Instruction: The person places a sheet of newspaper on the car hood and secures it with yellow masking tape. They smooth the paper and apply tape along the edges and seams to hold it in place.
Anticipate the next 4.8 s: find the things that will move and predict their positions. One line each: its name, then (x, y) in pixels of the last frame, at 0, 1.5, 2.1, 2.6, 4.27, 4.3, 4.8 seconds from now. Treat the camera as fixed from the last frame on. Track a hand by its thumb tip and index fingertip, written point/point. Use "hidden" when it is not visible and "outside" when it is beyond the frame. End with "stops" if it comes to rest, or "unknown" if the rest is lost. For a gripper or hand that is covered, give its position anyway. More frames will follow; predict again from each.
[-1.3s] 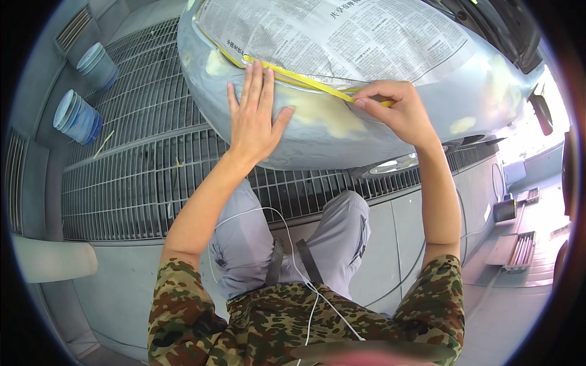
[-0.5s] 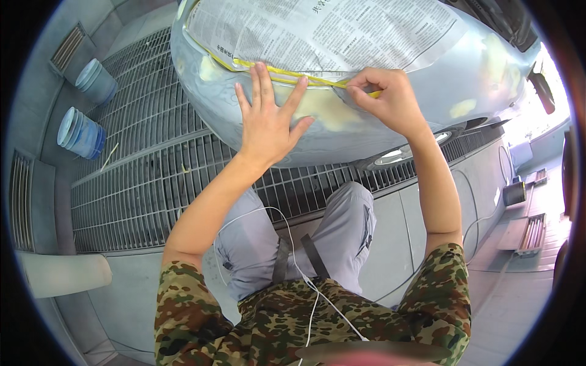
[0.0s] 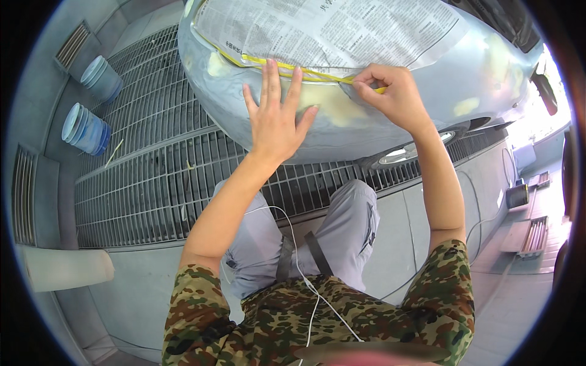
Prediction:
yellow masking tape roll: (380, 91) (364, 87) (356, 100) (377, 86) (378, 68) (377, 68) (374, 71)
left hand: (316, 110)/(292, 68) (325, 79)/(345, 44) (332, 77)/(347, 36) (334, 78)/(349, 51) (277, 70)/(269, 77) (278, 71)/(269, 78) (335, 107)/(325, 69)
right hand: (360, 87)/(359, 86) (347, 81)/(350, 81) (340, 89)/(346, 90) (357, 83)/(350, 70) (355, 69)/(359, 68) (355, 69)/(359, 68) (356, 74)/(361, 70)

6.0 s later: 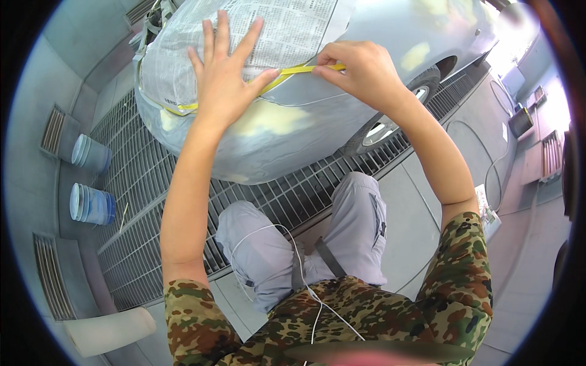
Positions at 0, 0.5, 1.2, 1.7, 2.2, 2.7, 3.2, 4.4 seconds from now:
yellow masking tape roll: (337, 67) (324, 60) (320, 61) hidden hidden hidden hidden hidden
left hand: (277, 73)/(264, 23) (280, 73)/(305, 53) (286, 63)/(310, 30) (288, 62)/(312, 29) (290, 62)/(303, 27) (289, 60)/(308, 27) (283, 59)/(292, 28) unknown
right hand: (318, 69)/(326, 67) (312, 61)/(318, 57) (311, 63)/(320, 56) (316, 54)/(317, 44) (308, 52)/(307, 40) (309, 52)/(305, 44) (305, 47)/(304, 44) (326, 33)/(332, 30)

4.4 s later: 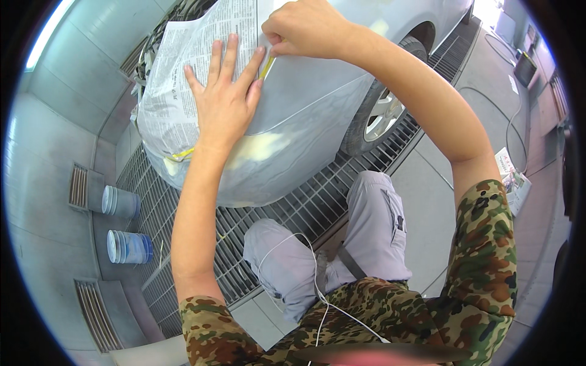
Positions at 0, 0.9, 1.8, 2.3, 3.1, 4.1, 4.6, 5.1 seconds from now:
yellow masking tape roll: hidden (285, 41) hidden hidden hidden hidden (345, 190) (294, 125)
right hand: (279, 48)/(284, 43) (278, 48)/(290, 38) (279, 42)/(284, 39) (280, 44)/(283, 41) (320, 183)/(319, 179) (335, 197)/(336, 194) (335, 192)/(335, 190) (278, 90)/(282, 47)

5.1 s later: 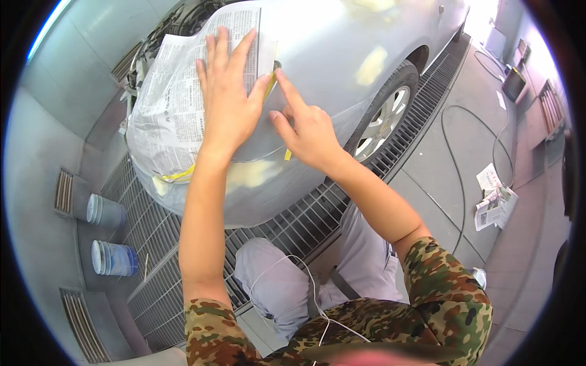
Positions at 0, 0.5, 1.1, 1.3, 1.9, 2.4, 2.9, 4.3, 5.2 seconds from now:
newspaper sheet: (194, 93) (194, 93) (194, 93) (194, 93) (194, 93) (194, 93) (191, 98) (200, 106) (192, 117)
yellow masking tape roll: (289, 154) (297, 150) (303, 134) (299, 144) (317, 168) (342, 166) (312, 99) (275, 122) (305, 130)
left hand: (268, 75)/(255, 34) (271, 71)/(268, 36) (268, 70)/(265, 37) (265, 70)/(264, 37) (283, 138)/(290, 105) (200, 238)/(193, 203) (219, 66)/(238, 50) (172, 120)/(198, 86) (190, 108)/(206, 79)
right hand: (275, 116)/(281, 72) (283, 109)/(298, 71) (290, 86)/(295, 65) (281, 96)/(290, 69) (304, 126)/(307, 103) (322, 113)/(327, 106) (300, 63)/(305, 69) (260, 104)/(257, 73) (296, 107)/(300, 92)

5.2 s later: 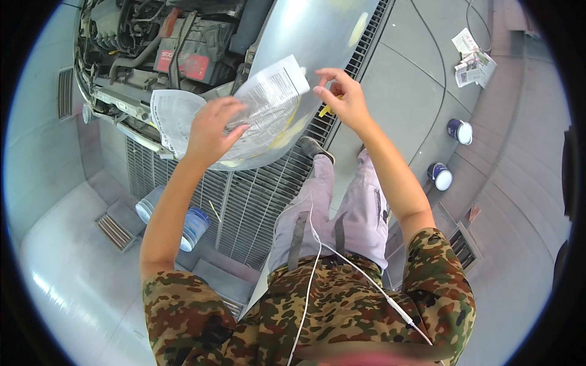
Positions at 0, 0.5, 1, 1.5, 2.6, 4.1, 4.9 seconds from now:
left hand: (246, 126)/(242, 103) (231, 102)/(220, 97) (220, 102)/(212, 98) (217, 102)/(211, 98) (208, 102)/(203, 98) (204, 101)/(199, 96) (210, 90)/(204, 83)
right hand: (315, 92)/(311, 78) (304, 90)/(304, 81) (300, 87)/(299, 83) (299, 87)/(302, 86) (303, 83)/(298, 80) (300, 83)/(293, 79) (319, 121)/(317, 113)

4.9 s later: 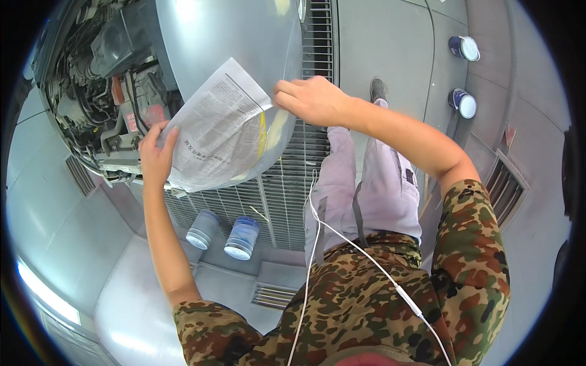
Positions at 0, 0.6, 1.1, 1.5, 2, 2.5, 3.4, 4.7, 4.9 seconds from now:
newspaper sheet: (215, 130) (217, 137) (216, 135) (215, 137) (212, 142) (207, 142) (212, 152) stops
yellow masking tape roll: hidden hidden (314, 122) (291, 125) (297, 130) (293, 129) (298, 132) (306, 135) (308, 135)
left hand: (176, 129)/(170, 125) (181, 130)/(176, 128) (174, 126)/(172, 125) (190, 138)/(169, 121) (219, 161)/(201, 145) (216, 154)/(204, 143) (235, 162)/(227, 152) stops
right hand: (291, 105)/(284, 99) (302, 129)/(299, 125) (296, 105)/(290, 80) (261, 107)/(255, 86) (273, 111)/(265, 64) (274, 114)/(258, 106) (279, 127)/(266, 122) (299, 135)/(272, 125) (296, 120)/(273, 110)

